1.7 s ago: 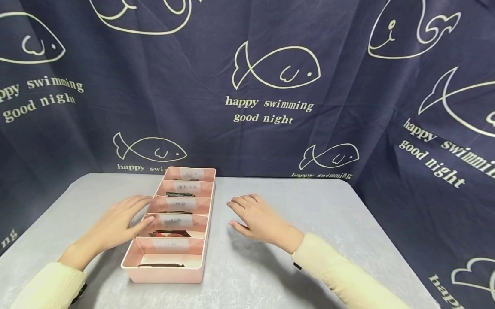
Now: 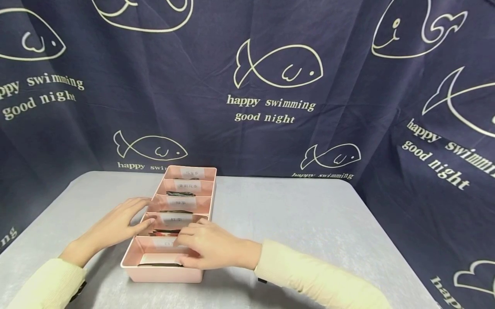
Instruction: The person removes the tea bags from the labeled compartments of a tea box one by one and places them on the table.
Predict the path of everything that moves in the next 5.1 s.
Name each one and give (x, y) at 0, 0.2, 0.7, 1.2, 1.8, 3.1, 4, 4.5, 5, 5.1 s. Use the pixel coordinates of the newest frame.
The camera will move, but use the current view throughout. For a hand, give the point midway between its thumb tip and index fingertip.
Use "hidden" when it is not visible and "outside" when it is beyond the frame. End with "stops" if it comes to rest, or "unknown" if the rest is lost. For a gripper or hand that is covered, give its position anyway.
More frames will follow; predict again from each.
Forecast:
white and black tea bag: (160, 264) (160, 264) (160, 264) (160, 263) (164, 262) (174, 233) (225, 193) (239, 192) stops
right hand: (181, 255) (181, 260) (178, 264) (180, 262) (181, 258) (193, 224) (241, 187) (253, 186) stops

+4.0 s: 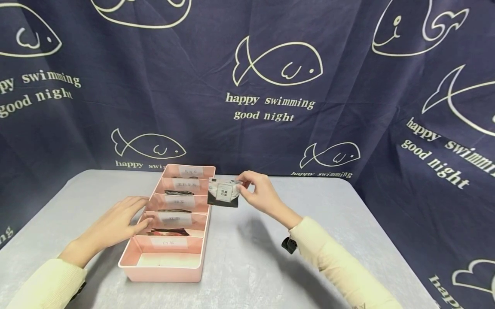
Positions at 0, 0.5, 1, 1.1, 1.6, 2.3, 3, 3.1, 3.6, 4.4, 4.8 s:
white and black tea bag: (224, 192) (238, 191) stops
right hand: (240, 186) (252, 184) (253, 187) (254, 187) (254, 183) (256, 183) (248, 184) (245, 185) (230, 195) (202, 217) (191, 226)

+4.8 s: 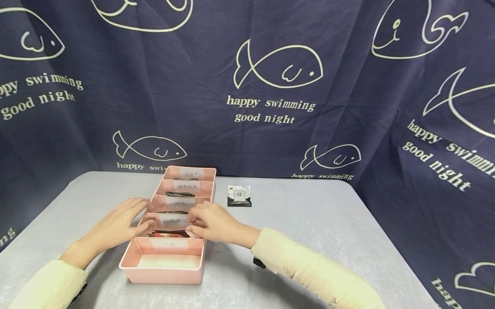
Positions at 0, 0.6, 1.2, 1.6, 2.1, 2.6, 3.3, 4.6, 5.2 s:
red and black tea bag: hidden (168, 232) (169, 232) (169, 230) (173, 226) (180, 215) (201, 201) (258, 194) (268, 197)
right hand: (191, 227) (186, 229) (187, 230) (188, 228) (190, 222) (195, 210) (215, 194) (272, 188) (283, 191)

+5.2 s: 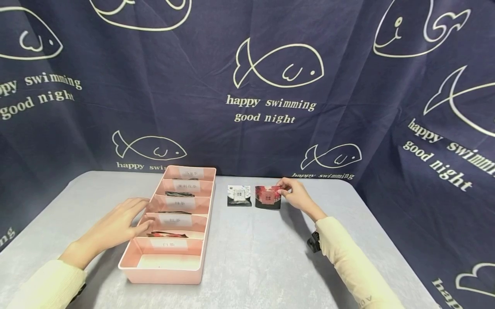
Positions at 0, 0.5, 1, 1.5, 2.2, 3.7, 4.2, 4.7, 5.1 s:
right hand: (283, 191) (283, 187) (281, 187) (280, 186) (260, 192) (201, 227) (191, 231) (188, 233) (188, 234)

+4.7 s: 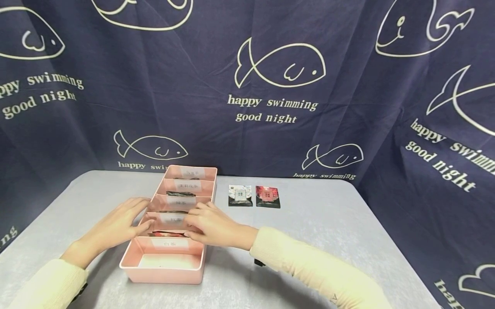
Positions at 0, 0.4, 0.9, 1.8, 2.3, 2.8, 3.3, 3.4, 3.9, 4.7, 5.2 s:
red and black tea bag: (168, 233) (168, 233) (169, 232) (176, 226) (181, 213) (202, 204) (235, 196) (242, 195) (269, 196) (295, 197) (296, 197)
right hand: (189, 232) (189, 234) (187, 233) (191, 221) (199, 206) (218, 195) (252, 188) (258, 188) (285, 189) (311, 191) (312, 191)

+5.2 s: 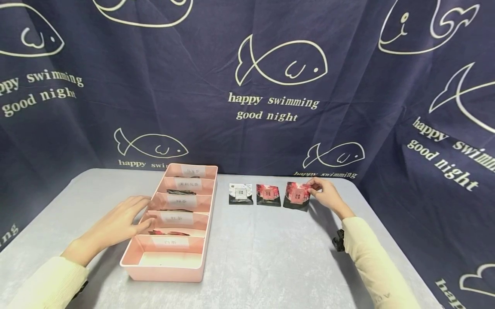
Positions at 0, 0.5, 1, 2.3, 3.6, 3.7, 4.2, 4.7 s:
right hand: (313, 189) (311, 187) (309, 189) (273, 193) (217, 219) (214, 221) (199, 230) (192, 233)

